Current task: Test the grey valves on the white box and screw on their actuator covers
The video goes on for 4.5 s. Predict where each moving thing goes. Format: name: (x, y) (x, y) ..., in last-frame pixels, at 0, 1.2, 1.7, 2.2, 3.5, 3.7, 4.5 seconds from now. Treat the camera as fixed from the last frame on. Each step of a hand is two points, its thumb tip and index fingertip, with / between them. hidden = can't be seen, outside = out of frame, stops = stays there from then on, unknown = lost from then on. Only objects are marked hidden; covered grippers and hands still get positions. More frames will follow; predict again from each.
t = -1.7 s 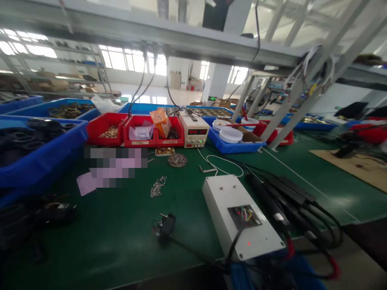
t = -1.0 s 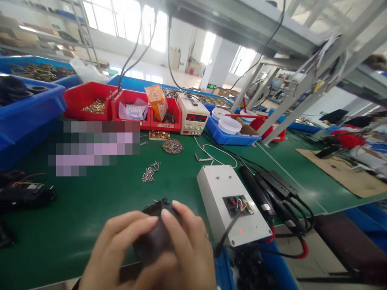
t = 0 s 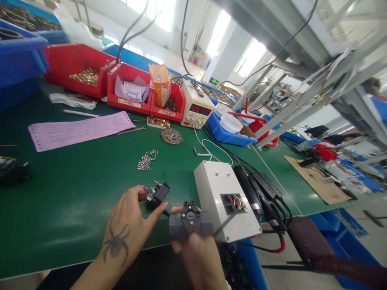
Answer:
grey plastic valve: (190, 223) (183, 271) outside (177, 260) (168, 268) (161, 272) (159, 274)
black actuator with cable: (157, 195) (150, 198) (148, 192) (159, 224) (149, 224) (139, 216) (150, 228)
left hand: (162, 198)/(147, 189) (155, 202)/(140, 209) (153, 201)/(143, 195) (151, 252)/(147, 211) (144, 219)/(143, 212) (126, 202)/(137, 205) (139, 240)/(148, 217)
right hand: (186, 232)/(182, 207) outside/(170, 252) outside/(137, 285) (178, 283)/(166, 238) (162, 289)/(161, 242) outside/(158, 241) outside/(160, 235)

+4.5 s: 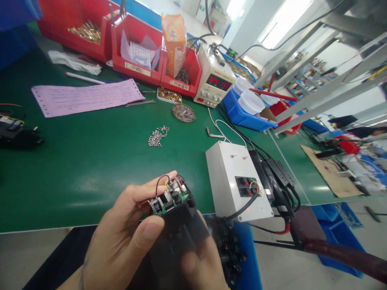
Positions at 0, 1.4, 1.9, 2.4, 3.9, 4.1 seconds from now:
grey plastic valve: (178, 246) (180, 244) (179, 233) (175, 236) (181, 242) (183, 246)
black actuator with cable: (173, 203) (175, 203) (156, 175) (167, 175) (169, 195) (176, 204)
left hand: (160, 214)/(168, 191) (164, 212)/(169, 187) (135, 165)/(146, 169) (161, 261)/(171, 195) (145, 194)/(160, 179) (146, 212)/(164, 190)
right hand: (178, 266)/(176, 210) (188, 247)/(177, 209) (165, 258)/(176, 214) (158, 248)/(170, 199) (185, 267)/(180, 206) (180, 268)/(179, 207)

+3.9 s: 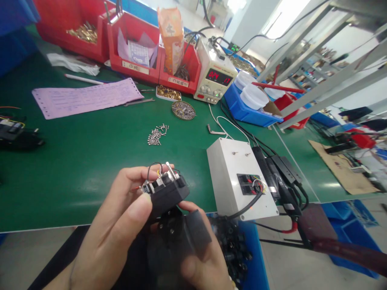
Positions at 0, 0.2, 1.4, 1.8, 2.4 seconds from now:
grey plastic valve: (178, 242) (180, 246) (181, 243) (182, 237) (179, 224)
black actuator with cable: (165, 193) (173, 203) (175, 204) (177, 200) (171, 187)
left hand: (140, 193)/(156, 177) (141, 212)/(159, 189) (158, 219)/(166, 190) (167, 215)/(169, 187) (181, 237)/(166, 172)
right hand: (181, 268)/(178, 205) (176, 270)/(178, 206) (189, 242)/(176, 213) (178, 242)/(175, 215) (191, 234)/(170, 206)

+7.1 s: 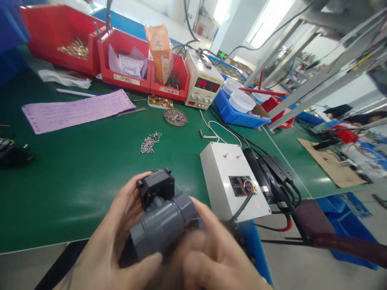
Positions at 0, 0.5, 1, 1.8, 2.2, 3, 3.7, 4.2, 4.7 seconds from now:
grey plastic valve: (162, 226) (165, 235) (169, 244) (164, 198) (164, 200) (161, 198) (158, 188) (155, 175) (164, 197)
black actuator with cable: (156, 187) (160, 192) (164, 198) (156, 180) (155, 180) (151, 179) (149, 173) (139, 160) (156, 179)
small silver screw: hidden hidden hidden hidden hidden (160, 184) (159, 168) hidden hidden
right hand: (192, 239)/(180, 198) (229, 147)/(226, 152) (228, 147)/(226, 154) (165, 141)/(162, 141) (155, 143)/(153, 139) (164, 179)/(161, 185) (163, 166)/(160, 165) (183, 163)/(180, 164) (181, 169)/(176, 170)

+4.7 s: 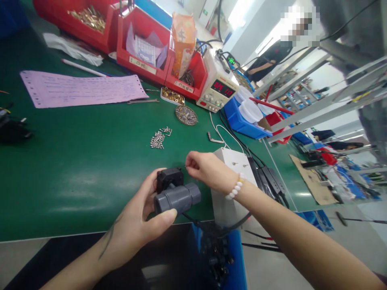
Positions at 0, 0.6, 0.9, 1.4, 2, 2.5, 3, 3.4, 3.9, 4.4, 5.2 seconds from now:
grey plastic valve: (178, 199) (181, 210) (180, 208) (181, 205) (179, 202) stops
small silver screw: hidden hidden (197, 150) (182, 152) (178, 185) (176, 182) hidden hidden hidden hidden hidden
small silver screw: hidden hidden hidden hidden hidden hidden hidden (177, 152) (178, 180) (171, 185) hidden
left hand: (178, 204)/(168, 172) (178, 215)/(172, 177) (179, 215)/(172, 176) (179, 209)/(173, 175) (181, 207)/(177, 175) (180, 205)/(175, 174) (179, 206)/(175, 173) stops
right hand: (190, 170)/(186, 171) (190, 160)/(189, 158) (198, 150)/(200, 148) (184, 152)/(178, 154) (181, 180)/(179, 187) (179, 182)/(179, 182) (170, 136)/(168, 136) (178, 153)/(176, 151) (179, 177)/(178, 182) (174, 179)/(174, 188) (174, 134)/(171, 132)

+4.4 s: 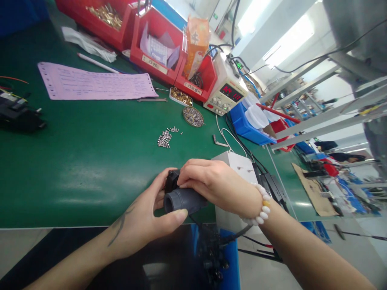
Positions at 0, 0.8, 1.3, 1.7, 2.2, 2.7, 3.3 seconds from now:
grey plastic valve: (184, 201) (186, 200) (175, 173) (191, 173) (179, 172) (177, 180) (177, 182)
black actuator with cable: (173, 180) (178, 179) (171, 188) (184, 196) (173, 178) (166, 166) (166, 165)
small silver screw: hidden (179, 131) (199, 168) (188, 195) (176, 193) hidden hidden
left hand: (187, 206)/(180, 172) (188, 209)/(181, 172) (164, 166)/(176, 165) (178, 164)/(196, 165) (164, 164)/(183, 164) (180, 180)/(168, 159) (179, 184)/(168, 159)
right hand: (182, 179)/(181, 188) (180, 134)/(177, 132) (203, 164)/(194, 163) (193, 190)/(186, 198) (179, 189)/(170, 195) (188, 127)/(185, 127) (174, 131)/(174, 132)

